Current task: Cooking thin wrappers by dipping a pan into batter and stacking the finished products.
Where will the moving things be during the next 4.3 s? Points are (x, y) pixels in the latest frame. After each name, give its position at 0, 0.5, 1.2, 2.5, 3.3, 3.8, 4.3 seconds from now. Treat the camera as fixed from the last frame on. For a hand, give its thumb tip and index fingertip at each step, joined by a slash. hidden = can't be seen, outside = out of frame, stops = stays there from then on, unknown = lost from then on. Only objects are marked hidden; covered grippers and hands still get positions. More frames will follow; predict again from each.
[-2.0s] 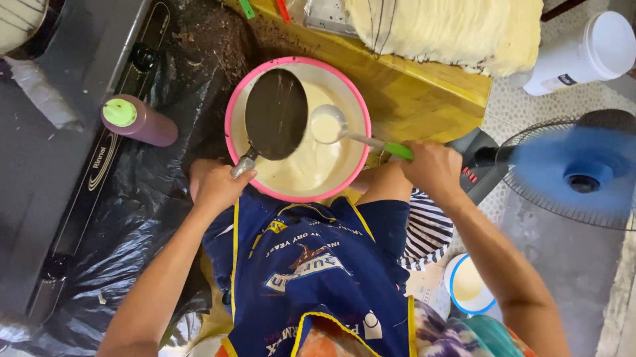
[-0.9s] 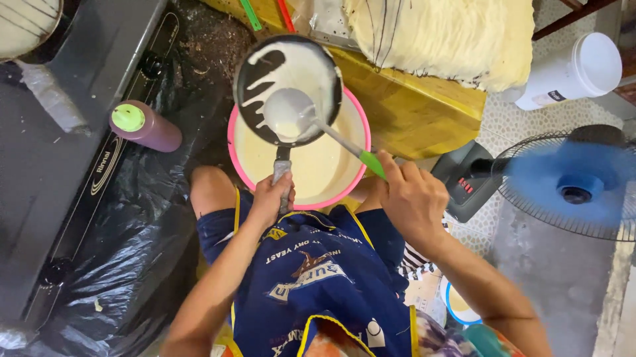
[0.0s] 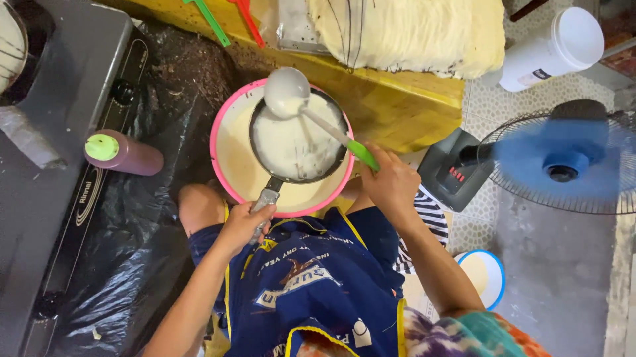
small black frying pan with wrapped handle: (298, 136) (278, 129) (238, 146) outside hidden hidden outside
small black frying pan with wrapped handle: hidden hidden outside (167, 87) outside (64, 86) outside
metal ladle with green handle: (323, 124) (333, 178) (303, 200) (335, 198) stops
left hand: (276, 206)/(270, 219) (238, 193)/(215, 205) (245, 204)/(239, 207) outside/(8, 308) unknown
right hand: (366, 164)/(370, 145) (359, 193)/(359, 182) (286, 217)/(278, 199) (265, 159)/(245, 156) (392, 7)/outside (215, 143)/(208, 174) (110, 183)/(122, 127)

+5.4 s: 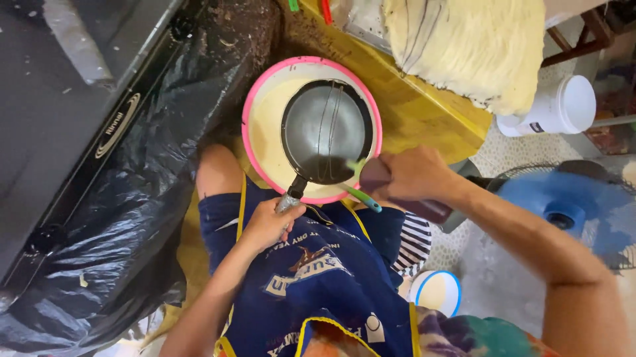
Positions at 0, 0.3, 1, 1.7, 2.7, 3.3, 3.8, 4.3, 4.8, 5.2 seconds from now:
small black frying pan with wrapped handle: (327, 132) (169, 88) (263, 117) (300, 106) (302, 81) (337, 124) (344, 116) (314, 115) (330, 125) (318, 109)
metal ladle with green handle: (358, 195) (358, 195) (342, 187) (395, 153) (389, 120) (380, 124) (395, 128) (371, 163) (344, 183) (302, 170)
squeeze bottle of brown sauce with green cap: (399, 188) (312, 98) (162, 105) stops
left hand: (303, 206)/(293, 216) (215, 215)/(207, 229) (253, 211)/(237, 216) (277, 163)/(252, 168) (305, 172)/(304, 182) (316, 177)/(302, 191) (318, 186)/(308, 196) (284, 173)/(257, 178) (267, 177)/(267, 180) (267, 175)/(269, 178)
right hand: (372, 186)/(386, 157) (294, 114)/(309, 80) (350, 189)/(356, 188) (426, 177)/(424, 165) (426, 172)/(424, 151) (400, 167)/(406, 150) (420, 175)/(429, 158) (392, 189)/(396, 178) (364, 202)/(359, 193) (301, 178)/(293, 162)

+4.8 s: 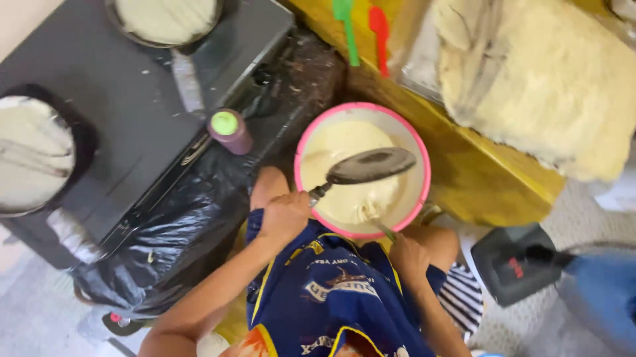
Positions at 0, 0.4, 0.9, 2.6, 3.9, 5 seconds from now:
small black frying pan with wrapped handle: (371, 166) (362, 150) (358, 141) (180, 25) stops
small black frying pan with wrapped handle: (165, 16) (165, 16) (180, 5) (483, 18) (229, 142) (251, 111)
metal ladle with green handle: (379, 223) (328, 200) hidden hidden hidden hidden
squeeze bottle of brown sauce with green cap: (231, 132) (231, 132) (231, 132) (231, 132) (317, 144) (354, 129)
left hand: (301, 202)/(300, 205) (303, 201)/(304, 204) (318, 210)/(308, 221) (245, 172)/(233, 181) (243, 239)/(236, 259) (253, 219)/(249, 228)
right hand: (396, 246)/(393, 236) (325, 207)/(322, 192) (164, 90)/(201, 94) (526, 86)/(534, 48) (294, 157)/(323, 121) (333, 141)/(367, 105)

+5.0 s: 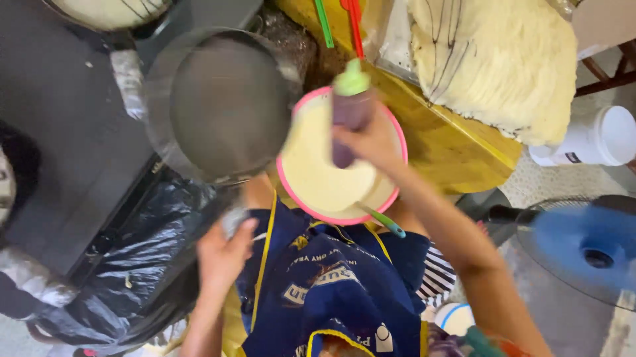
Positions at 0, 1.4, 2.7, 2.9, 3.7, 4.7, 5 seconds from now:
small black frying pan with wrapped handle: (227, 104) (346, 139) (369, 118) (381, 155) (412, 162) (369, 158) (347, 153)
squeeze bottle of brown sauce with green cap: (350, 117) (207, 137) stops
left hand: (250, 223)/(246, 233) (293, 185)/(271, 188) (335, 184)/(335, 200) (337, 182)/(327, 200) (345, 217)/(335, 227) (301, 195)/(287, 201) (290, 194)/(285, 200)
right hand: (329, 132)/(359, 90) (449, 204)/(447, 198) (434, 203)/(435, 186) (424, 198)/(431, 178) (450, 200)/(459, 185) (387, 223)/(381, 217) (373, 219)/(377, 212)

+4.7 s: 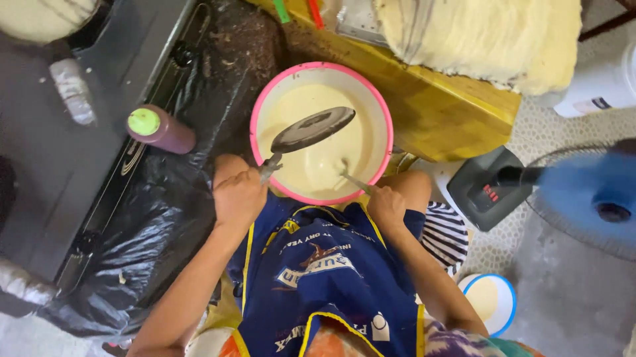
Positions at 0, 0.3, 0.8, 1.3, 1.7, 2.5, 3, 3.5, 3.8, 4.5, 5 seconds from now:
small black frying pan with wrapped handle: (22, 283) (22, 283) (22, 283) outside (187, 69) outside outside (158, 4) outside (271, 143) (310, 138)
small black frying pan with wrapped handle: (313, 129) (309, 127) (314, 120) (54, 115) outside hidden hidden (25, 287) stops
squeeze bottle of brown sauce with green cap: (161, 130) (161, 130) (161, 130) (161, 130) (161, 130) (161, 130) (161, 130) (161, 130) (161, 130) (301, 175) (356, 156)
thin wrapper with brown stripes: hidden outside outside outside (170, 73) (316, 25) outside stops
left hand: (267, 177)/(253, 184) (263, 178)/(258, 185) (307, 193)/(305, 204) (138, 210)/(151, 213) (23, 251)/(60, 250) unknown
right hand: (375, 197)/(369, 191) (360, 194)/(365, 187) (60, 260)/(79, 261) outside (289, 168)/(256, 161) (448, 48)/(461, 4) outside (263, 128)/(259, 130) (176, 181)/(187, 182) (308, 195)/(302, 155) (350, 173)/(354, 134)

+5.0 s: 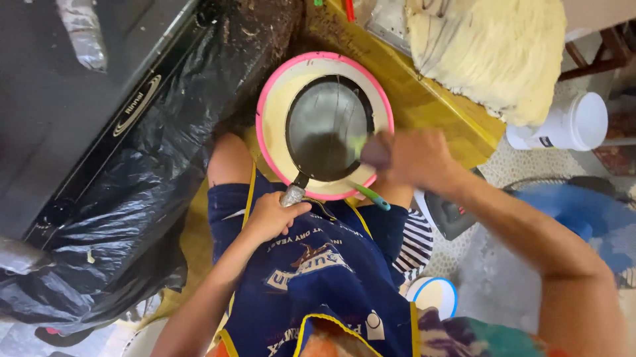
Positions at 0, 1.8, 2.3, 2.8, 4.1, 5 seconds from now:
small black frying pan with wrapped handle: (330, 127) hidden hidden (166, 38) (254, 44) (445, 225)
squeeze bottle of brown sauce with green cap: (383, 152) (217, 74) hidden hidden hidden hidden
red plastic spatula: (350, 10) (350, 10) (350, 10) (350, 10) outside (435, 266)
thin wrapper with brown stripes: (437, 38) outside outside outside outside hidden
right hand: (379, 167)/(386, 130) (443, 14)/(434, 5) outside (420, 26)/(425, 8) outside (433, 278)/(437, 273)

